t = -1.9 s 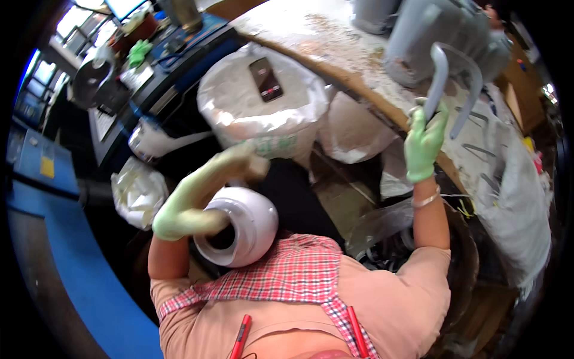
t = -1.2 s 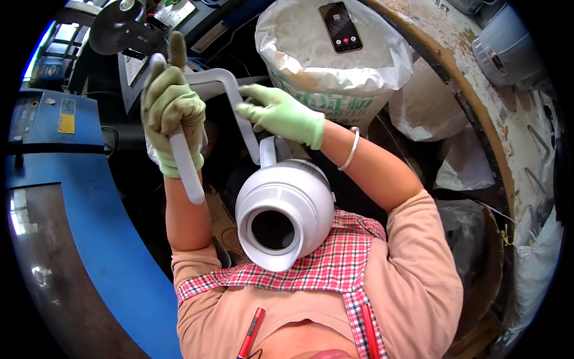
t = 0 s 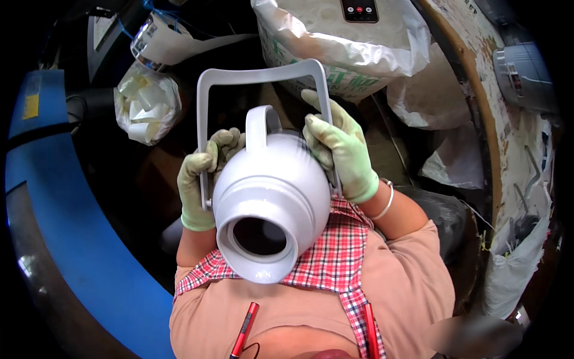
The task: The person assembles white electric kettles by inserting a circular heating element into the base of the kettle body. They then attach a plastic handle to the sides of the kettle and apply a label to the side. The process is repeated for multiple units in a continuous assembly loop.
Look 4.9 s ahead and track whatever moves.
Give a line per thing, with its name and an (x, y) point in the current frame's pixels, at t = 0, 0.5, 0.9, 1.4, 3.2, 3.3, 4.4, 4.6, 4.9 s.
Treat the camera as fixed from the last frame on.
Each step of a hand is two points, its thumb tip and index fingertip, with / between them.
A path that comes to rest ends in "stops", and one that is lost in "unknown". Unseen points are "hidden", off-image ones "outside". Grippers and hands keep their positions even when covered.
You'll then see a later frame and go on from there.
white plastic kettle body: (272, 203) (311, 196) (307, 199) (266, 137) hidden hidden hidden hidden hidden
grey U-shaped plastic handle: (262, 75) (263, 79) (275, 41) (101, 277) hidden hidden hidden hidden hidden
white plastic kettle body: hidden hidden hidden hidden (158, 174) (161, 170) (257, 176) (255, 176) (260, 156)
left hand: (203, 160)/(208, 170) (234, 174)/(258, 136) (245, 164)/(253, 151) (78, 218)/(88, 161) (200, 197)/(196, 184) (199, 196)/(194, 182) (277, 160)/(264, 131) (291, 168)/(264, 128) (287, 160)/(256, 119)
right hand: (312, 118)/(305, 99) (330, 122)/(325, 98) (369, 135)/(361, 94) (374, 90)/(369, 87) (203, 177)/(194, 164) (207, 171)/(197, 159) (265, 186)/(266, 164) (258, 184)/(267, 175) (252, 225)/(254, 192)

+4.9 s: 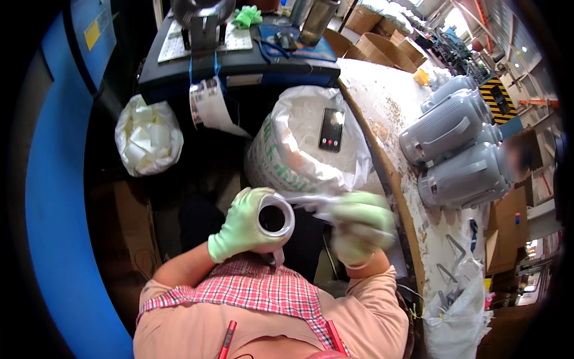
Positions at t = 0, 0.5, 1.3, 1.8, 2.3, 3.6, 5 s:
white plastic kettle body: (267, 224) (251, 214) (263, 220) (266, 232) (269, 237) (212, 233) (226, 229)
printed sticker label: hidden hidden hidden hidden hidden (223, 95) (273, 116)
translucent sealing ring: hidden hidden (342, 169) (308, 247) hidden hidden hidden
left hand: (285, 233)/(276, 196) (257, 229)/(243, 189) (274, 244)/(258, 199) (293, 258)/(285, 214) (293, 267)/(292, 224) (180, 252)/(147, 207) (194, 303)/(180, 255)
right hand: (338, 221)/(335, 210) (347, 124)/(350, 127) (338, 167)/(339, 160) (298, 263)/(291, 234) (295, 268)/(288, 259) (224, 97)/(236, 103) (295, 118)/(292, 102)

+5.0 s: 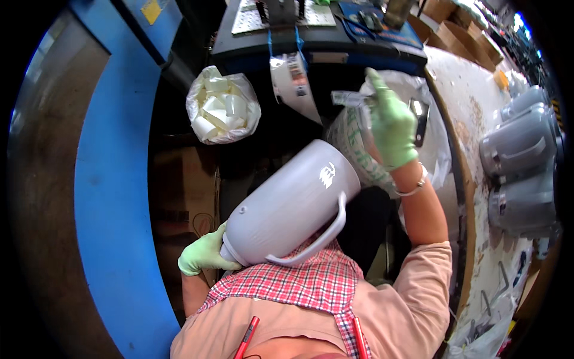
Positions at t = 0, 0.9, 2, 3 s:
white plastic kettle body: (289, 205) (282, 211) (295, 208) outside
printed sticker label: (351, 98) (347, 181) (344, 183) hidden
left hand: (240, 271)/(237, 223) (240, 274)/(247, 247) (239, 274)/(248, 244) outside
right hand: (373, 103)/(370, 86) (359, 189)/(361, 196) (330, 157)/(336, 181) (419, 20)/(414, 10)

